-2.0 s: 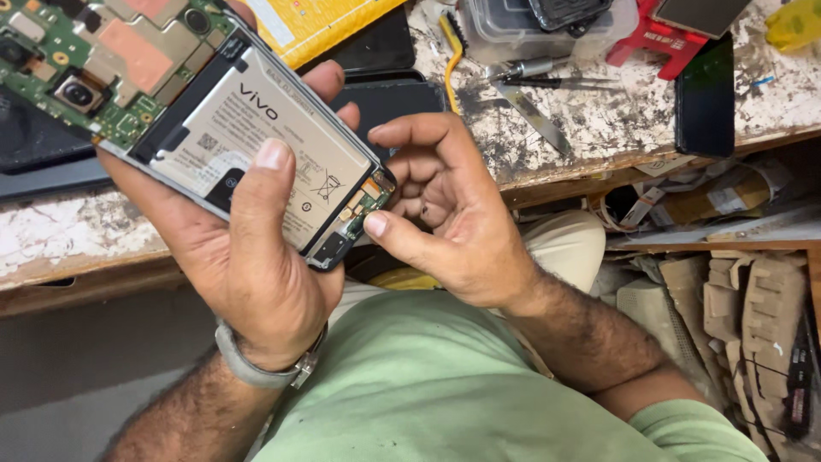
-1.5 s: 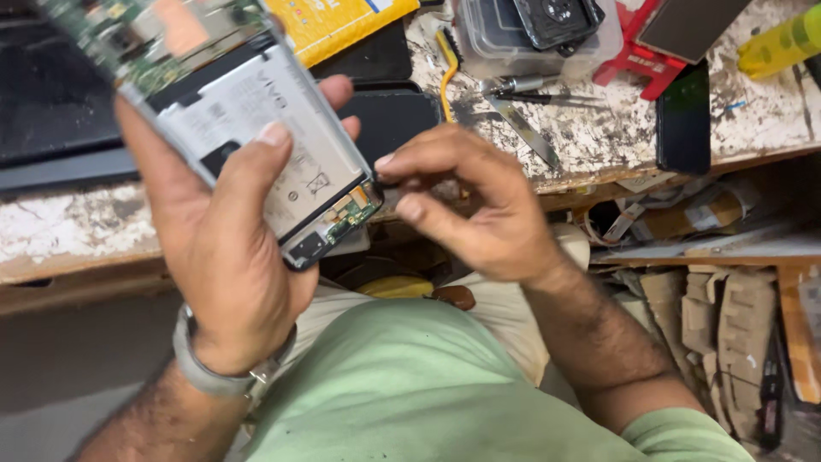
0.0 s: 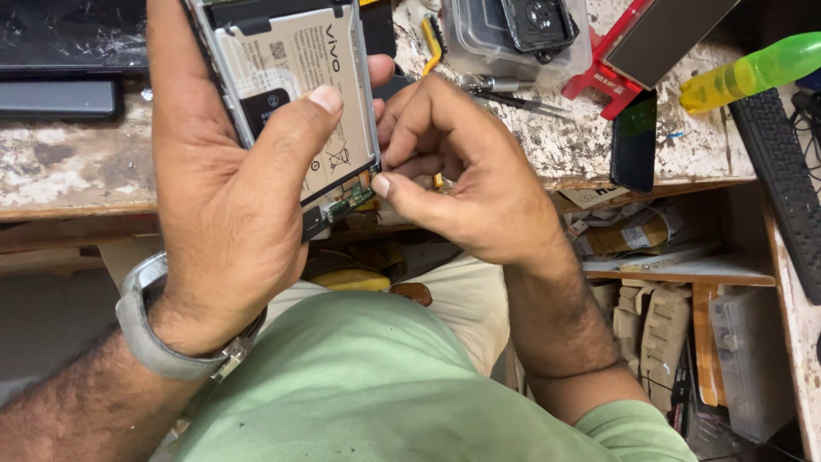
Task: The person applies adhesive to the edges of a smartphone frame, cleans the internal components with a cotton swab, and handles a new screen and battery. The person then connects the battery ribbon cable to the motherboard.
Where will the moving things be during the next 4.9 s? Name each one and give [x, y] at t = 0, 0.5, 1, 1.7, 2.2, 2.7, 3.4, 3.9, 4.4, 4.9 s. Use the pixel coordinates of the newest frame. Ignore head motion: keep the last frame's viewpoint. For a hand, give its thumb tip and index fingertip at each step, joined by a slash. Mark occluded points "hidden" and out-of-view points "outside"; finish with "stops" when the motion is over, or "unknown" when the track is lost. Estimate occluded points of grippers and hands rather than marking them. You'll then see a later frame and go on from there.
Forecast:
opened Vivo smartphone with exposed battery: [280, 51] [290, 54] [283, 49] [252, 34] [243, 42] [222, 58] [201, 17] outside outside [275, 2]
left hand: [320, 90]/outside [327, 110]/outside [326, 103]/outside [313, 85]/outside [316, 102]/outside [306, 113]/[69, 17] [278, 75]/outside [292, 44]/outside [308, 45]/outside [309, 35]/outside
right hand: [381, 183]/[404, 166] [395, 187]/[414, 135] [390, 173]/[410, 127] [403, 165]/[414, 121] [401, 166]/[409, 129] [390, 153]/[399, 123] [390, 134]/[391, 100] [400, 143]/[396, 132] [407, 144]/[401, 133] [412, 146]/[418, 90]

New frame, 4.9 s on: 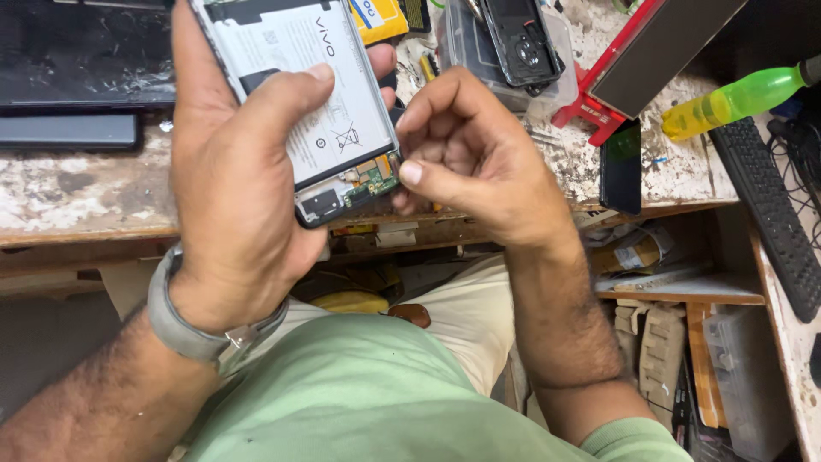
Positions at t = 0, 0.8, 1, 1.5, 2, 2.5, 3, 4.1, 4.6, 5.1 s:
opened Vivo smartphone with exposed battery: [285, 51] [272, 44] [286, 42] [337, 46] [341, 39] [343, 31] [339, 36] [329, 28] [308, 26] [331, 18]
left hand: [314, 79]/outside [314, 88]/outside [327, 81]/outside [360, 78]/outside [364, 72]/outside [363, 69]/outside [363, 68]/outside [352, 66]/outside [338, 62]/outside [359, 43]/outside
right hand: [405, 173]/[410, 124] [388, 185]/[403, 106] [404, 187]/[414, 129] [430, 169]/[417, 152] [419, 169]/[432, 146] [413, 162]/[434, 108] [414, 168]/[441, 126] [413, 154]/[428, 112] [401, 144]/[423, 113] [428, 145]/[431, 123]

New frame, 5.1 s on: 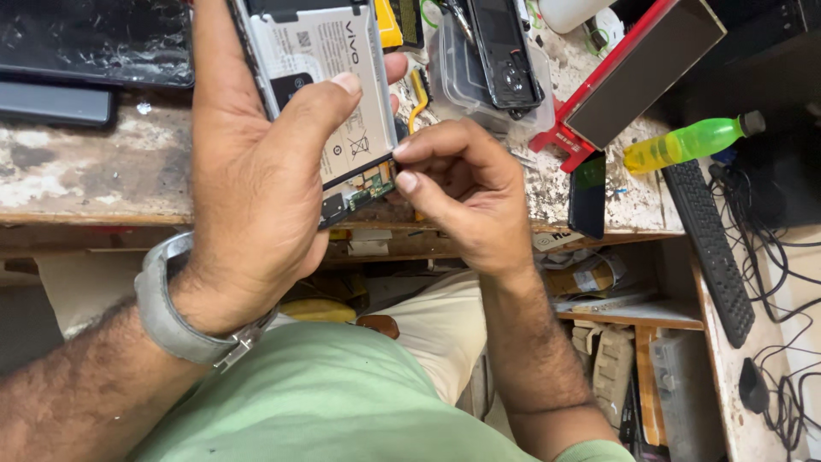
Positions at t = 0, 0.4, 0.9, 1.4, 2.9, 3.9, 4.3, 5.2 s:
opened Vivo smartphone with exposed battery: [314, 51] [338, 50] [335, 54] [342, 67] [307, 98] [332, 153] [341, 156] [376, 131]
left hand: [342, 81]/outside [363, 75]/outside [366, 79]/outside [371, 99]/outside [332, 119]/[283, 20] [350, 186]/[319, 85] [353, 187]/[326, 94] [381, 172]/[364, 79]
right hand: [403, 180]/[409, 160] [418, 181]/[422, 168] [419, 188]/[424, 169] [414, 200]/[423, 184] [368, 239]/[379, 231] [398, 199]/[427, 161] [369, 185]/[395, 143] [425, 120]/[446, 70]

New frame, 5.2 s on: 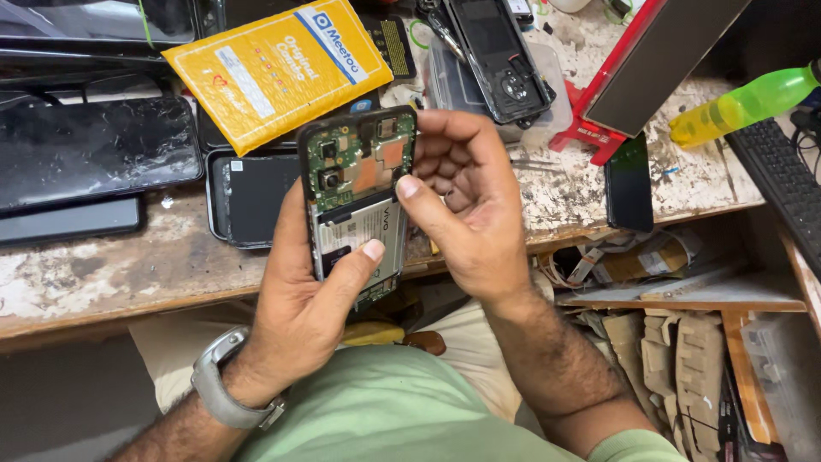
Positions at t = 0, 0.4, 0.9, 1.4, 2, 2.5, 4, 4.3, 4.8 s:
opened Vivo smartphone with exposed battery: [359, 212] [354, 201] [177, 154] [123, 158] [50, 215] [65, 265] [59, 269] [77, 262] [70, 276]
black phone back cover: [267, 198] [267, 198] [267, 198] [333, 194] [322, 190] [260, 51] [202, 114] stops
small black speaker module with silver pattern: hidden hidden hidden hidden hidden [245, 210] [239, 209] [258, 197] [256, 187]
left hand: [371, 250]/[339, 163] [373, 235]/[340, 154] [208, 194]/[192, 119] [165, 204]/[122, 121] [97, 249]/[58, 171] [103, 299]/[75, 232] [100, 300]/[20, 253] [113, 288]/[40, 248] [101, 294]/[27, 252]
right hand: [410, 187]/[425, 130] [397, 171]/[406, 139] [542, 250]/[560, 198] [382, 246]/[375, 148] [374, 238]/[356, 129] [315, 104]/[297, 6] [271, 203]/[291, 189] [277, 189]/[298, 177] [269, 181]/[287, 172]

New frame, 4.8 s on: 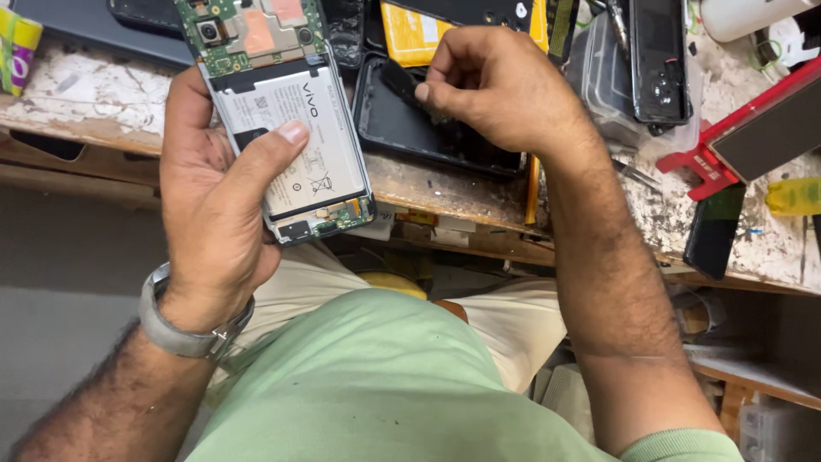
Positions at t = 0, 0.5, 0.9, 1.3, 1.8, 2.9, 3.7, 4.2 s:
opened Vivo smartphone with exposed battery: [273, 103] [279, 98] [284, 101] [313, 44] [345, 46] [360, 42] [346, 50] [276, 62]
small black speaker module with silver pattern: [413, 92] [428, 100] [428, 101] [419, 108] hidden hidden hidden [402, 87]
left hand: [293, 128]/[247, 68] [297, 130]/[250, 67] [301, 122]/[259, 60] [323, 58]/[292, 14] [366, 67]/outside [381, 69]/outside [359, 65]/[317, 9] [301, 86]/[252, 28]
right hand: [420, 93]/[437, 91] [437, 99]/[435, 90] [437, 97]/[427, 91] [436, 141]/[442, 111] [433, 174]/[431, 177] [441, 177]/[423, 173] [429, 185]/[414, 166] [413, 117]/[422, 82]

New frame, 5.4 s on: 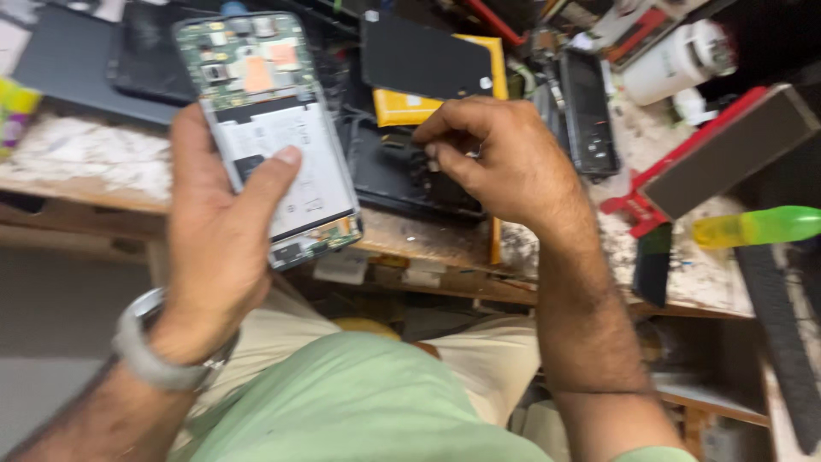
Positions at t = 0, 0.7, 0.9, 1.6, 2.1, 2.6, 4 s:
opened Vivo smartphone with exposed battery: [267, 135] [356, 125] [359, 126] [358, 123] [354, 116] [333, 126] [275, 97]
small black speaker module with silver pattern: [413, 148] [396, 236] [388, 233] [392, 224] [401, 223] [389, 231] [329, 210]
left hand: [291, 153]/[252, 100] [353, 193]/[336, 94] [358, 196]/[344, 98] [369, 205]/[334, 84] [379, 227]/[314, 73] [369, 236]/[295, 89] [312, 188]/[250, 75]
right hand: [436, 153]/[429, 137] [434, 247]/[410, 230] [428, 255]/[402, 231] [429, 235]/[400, 222] [437, 221]/[431, 171] [423, 230]/[420, 188] [532, 221]/[542, 189]

